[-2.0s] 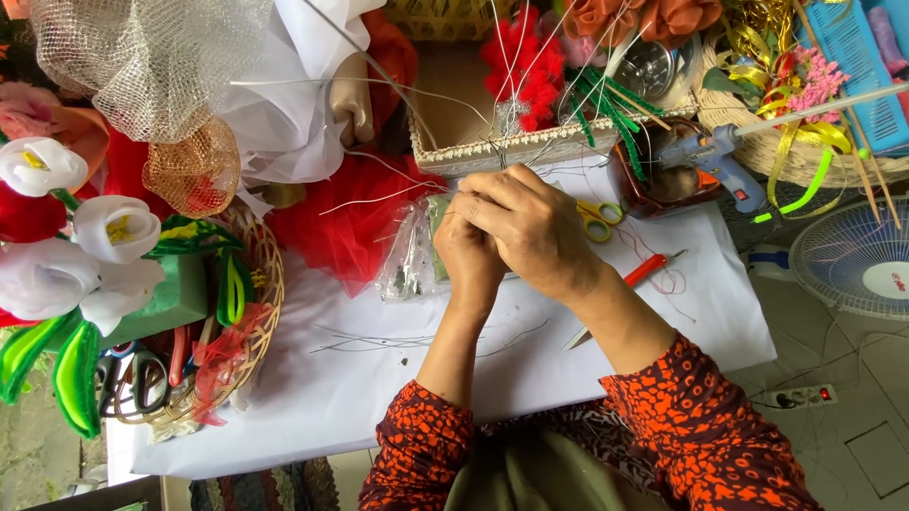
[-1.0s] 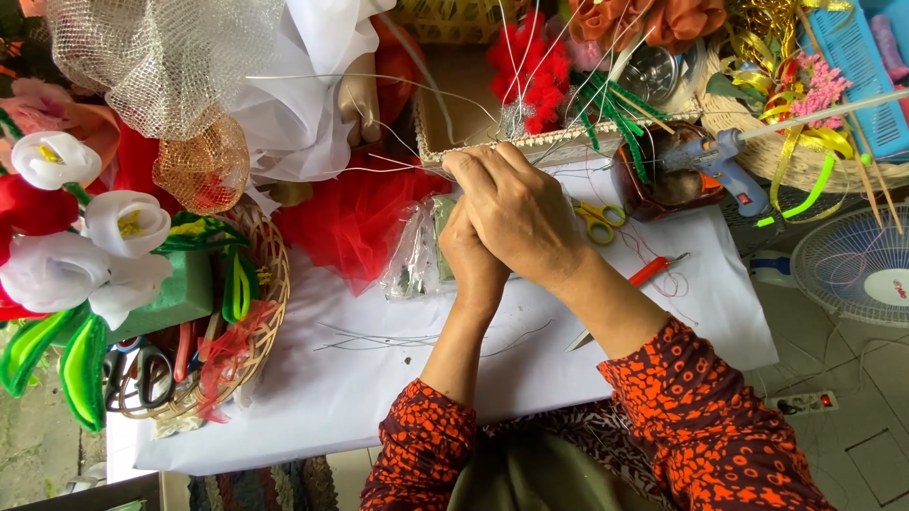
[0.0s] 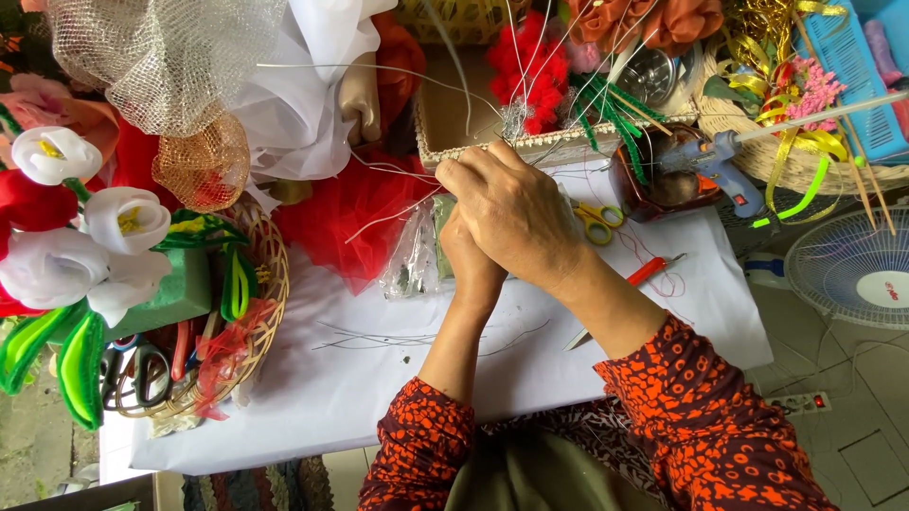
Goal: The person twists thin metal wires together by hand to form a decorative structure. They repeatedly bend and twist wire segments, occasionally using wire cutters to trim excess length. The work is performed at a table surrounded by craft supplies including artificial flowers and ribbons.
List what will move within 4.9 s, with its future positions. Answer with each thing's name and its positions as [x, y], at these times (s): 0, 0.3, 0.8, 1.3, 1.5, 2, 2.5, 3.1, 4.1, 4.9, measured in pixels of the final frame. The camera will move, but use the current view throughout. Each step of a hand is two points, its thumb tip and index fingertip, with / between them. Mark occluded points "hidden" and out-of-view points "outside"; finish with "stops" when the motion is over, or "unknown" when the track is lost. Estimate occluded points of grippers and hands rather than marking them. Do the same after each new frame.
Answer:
right hand: [463, 189]/[448, 179] [465, 194]/[447, 190] [478, 187]/[443, 193] [471, 186]/[443, 144] [467, 187]/[448, 167] [451, 186]/[458, 188] [471, 167]/[464, 161] [476, 199]/[479, 219] [445, 170]/[447, 172] [458, 166]/[446, 145]

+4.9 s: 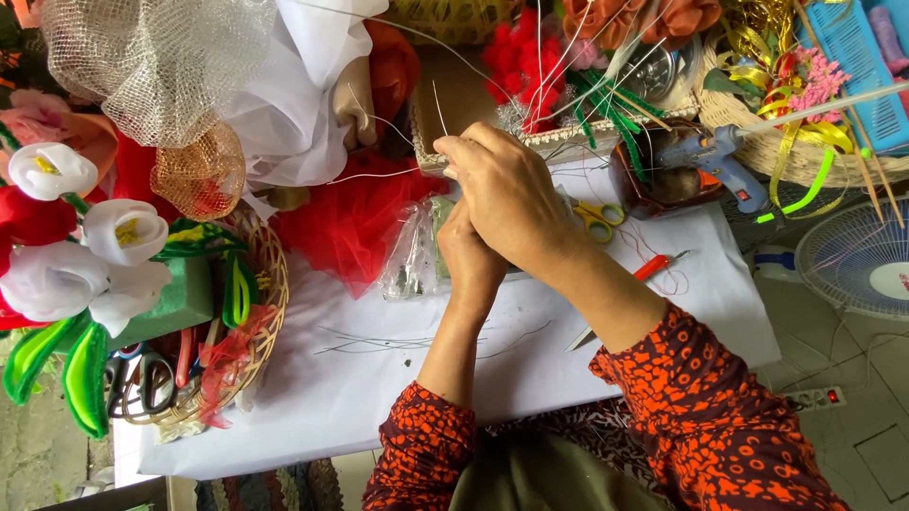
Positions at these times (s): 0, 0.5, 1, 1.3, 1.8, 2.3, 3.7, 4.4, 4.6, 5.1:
bunch of thin silver wires: [497, 149] [500, 157] [499, 157] [501, 157] [505, 166] stops
right hand: [451, 168]/[439, 147] [442, 177]/[425, 160] [438, 175]/[421, 157] [444, 175]/[422, 164] [457, 184]/[429, 195] [446, 184]/[420, 184] [441, 195]/[426, 189] [437, 197]/[420, 178] [449, 182]/[430, 175] [467, 213]/[450, 206]

